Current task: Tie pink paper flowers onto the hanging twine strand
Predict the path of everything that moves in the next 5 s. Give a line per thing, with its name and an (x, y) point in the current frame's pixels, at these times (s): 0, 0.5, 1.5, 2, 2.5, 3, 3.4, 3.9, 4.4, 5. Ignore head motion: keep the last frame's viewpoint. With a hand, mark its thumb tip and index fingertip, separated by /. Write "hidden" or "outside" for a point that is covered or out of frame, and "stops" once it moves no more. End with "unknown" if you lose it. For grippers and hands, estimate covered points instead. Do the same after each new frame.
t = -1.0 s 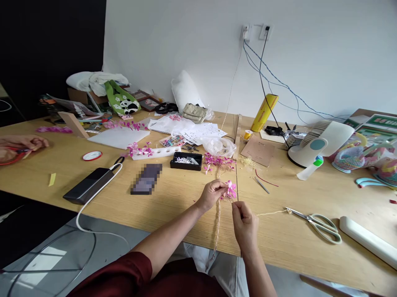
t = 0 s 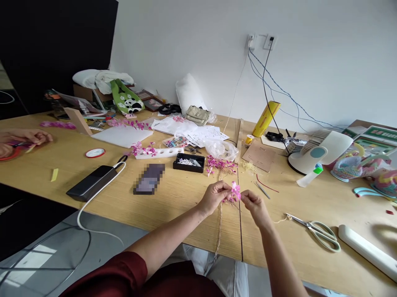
pink paper flower sprig: (235, 191) (230, 190) (239, 204) (227, 184) (229, 184) (244, 203) (226, 182) (241, 205) (227, 183) (242, 195)
thin cream thread: (278, 221) (271, 220) (257, 180) (265, 216) (262, 216) (246, 189) (263, 215) (257, 178) (263, 216) (278, 221)
left hand: (233, 191)/(232, 193) (230, 188)/(231, 191) (237, 201)/(238, 205) (227, 182)/(227, 183) (229, 182)/(229, 184) (241, 202)/(241, 204) (225, 181)/(225, 183) (239, 204)/(240, 206) (227, 182)/(227, 183) (238, 196)/(238, 199)
right hand: (241, 194)/(242, 200) (230, 202)/(230, 210) (239, 188)/(240, 196) (230, 203)/(230, 210) (231, 204)/(228, 209) (247, 183)/(247, 189) (229, 204)/(228, 210) (242, 188)/(243, 194) (227, 205)/(225, 210) (244, 189)/(244, 195)

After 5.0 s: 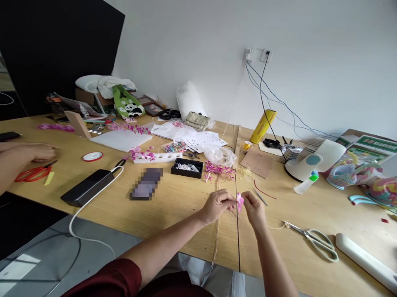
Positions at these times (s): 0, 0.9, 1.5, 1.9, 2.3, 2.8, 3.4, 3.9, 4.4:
pink paper flower sprig: (239, 201) (235, 199) (230, 199) (226, 188) (223, 188) (226, 195) (232, 195) (234, 195) (238, 195)
thin cream thread: (275, 228) (275, 227) (272, 226) (269, 227) (264, 227) (241, 216) (268, 223) (266, 220) (266, 220)
left hand: (236, 202)/(236, 205) (234, 199)/(233, 202) (230, 199)/(231, 202) (226, 189)/(225, 192) (222, 186)/(222, 188) (225, 193)/(221, 195) (231, 194)/(230, 196) (232, 194)/(232, 195) (235, 195)/(238, 194)
right hand: (242, 195)/(241, 201) (241, 196)/(242, 202) (232, 203)/(232, 210) (235, 201)/(236, 206) (228, 208)/(226, 214) (248, 215)/(248, 203) (233, 199)/(232, 200) (234, 197)/(234, 204) (238, 195)/(237, 197)

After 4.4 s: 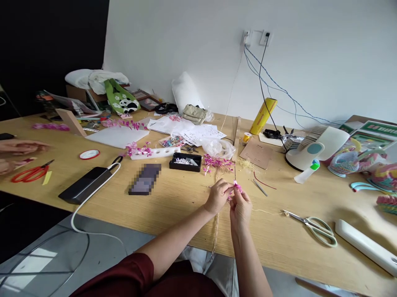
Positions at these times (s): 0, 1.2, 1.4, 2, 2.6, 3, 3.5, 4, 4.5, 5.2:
pink paper flower sprig: (236, 187) (252, 184) (249, 183) (249, 186) (251, 185) (253, 179) (244, 179) (244, 181) (238, 176) (245, 181)
thin cream thread: (264, 211) (275, 211) (274, 212) (272, 213) (273, 213) (274, 210) (271, 209) (273, 210) (272, 211) (273, 213)
left hand: (234, 187)/(237, 186) (232, 175)/(236, 180) (246, 185)/(245, 185) (245, 190)/(240, 194) (243, 194)/(239, 198) (232, 198)/(231, 203) (241, 179)/(240, 182) (242, 186)/(239, 188) (239, 183)/(236, 185) (243, 184)/(237, 186)
right hand: (236, 187)/(236, 189) (249, 183)/(253, 193) (246, 183)/(249, 191) (245, 185)/(246, 188) (249, 183)/(250, 187) (250, 180)/(256, 191) (242, 180)/(248, 189) (242, 182)/(246, 190) (242, 183)/(240, 184) (241, 182)/(243, 186)

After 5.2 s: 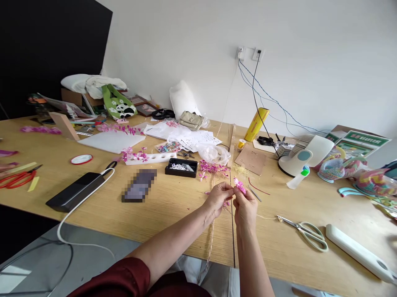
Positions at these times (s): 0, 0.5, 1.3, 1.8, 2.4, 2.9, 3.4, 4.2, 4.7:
left hand: (237, 190)/(232, 192) (239, 196)/(235, 197) (232, 189)/(235, 195) (238, 199)/(237, 200) (235, 193)/(230, 195) (237, 193)/(232, 195) stops

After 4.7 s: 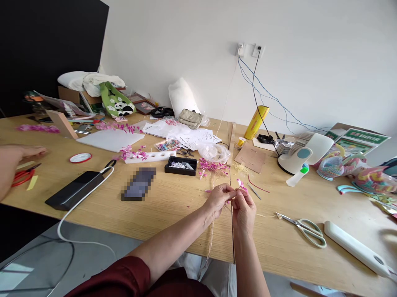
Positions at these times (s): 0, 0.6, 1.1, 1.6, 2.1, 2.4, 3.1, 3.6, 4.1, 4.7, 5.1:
pink paper flower sprig: (242, 186) (247, 184) (239, 183) (234, 180) (235, 173) (237, 172) (233, 173) stops
left hand: (239, 192)/(234, 193) (240, 192)/(240, 188) (238, 185)/(242, 185) (235, 181)/(234, 182) (234, 173)/(233, 173) (235, 173)/(238, 174) (236, 177)/(234, 178) (233, 178)/(230, 178) (238, 177)/(232, 178) stops
right hand: (238, 191)/(238, 192) (244, 189)/(243, 190) (239, 187)/(238, 192) (234, 182)/(234, 189) (230, 176)/(230, 179) (235, 176)/(233, 179) (233, 179)/(232, 180) (231, 181)/(230, 183) (232, 180)/(230, 179) (235, 180)/(233, 182) (232, 181)/(231, 184)

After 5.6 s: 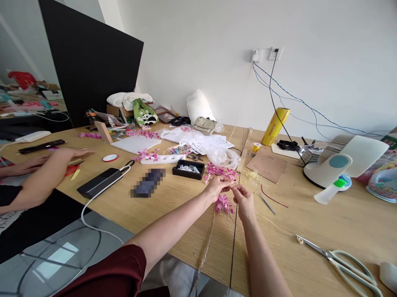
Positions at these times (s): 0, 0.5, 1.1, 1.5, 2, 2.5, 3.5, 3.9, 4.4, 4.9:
pink paper flower sprig: (230, 176) (232, 176) (236, 176) (232, 175) (231, 176) (239, 177) (236, 176) (238, 175) (231, 175) (235, 176)
left hand: (235, 182)/(231, 183) (240, 182)/(234, 183) (238, 183)/(240, 185) (238, 182)/(236, 184) (238, 183)/(233, 183) (235, 179)/(238, 181) (240, 183)/(236, 184) (237, 181)/(240, 184) (235, 183)/(233, 185) (237, 183)/(233, 185)

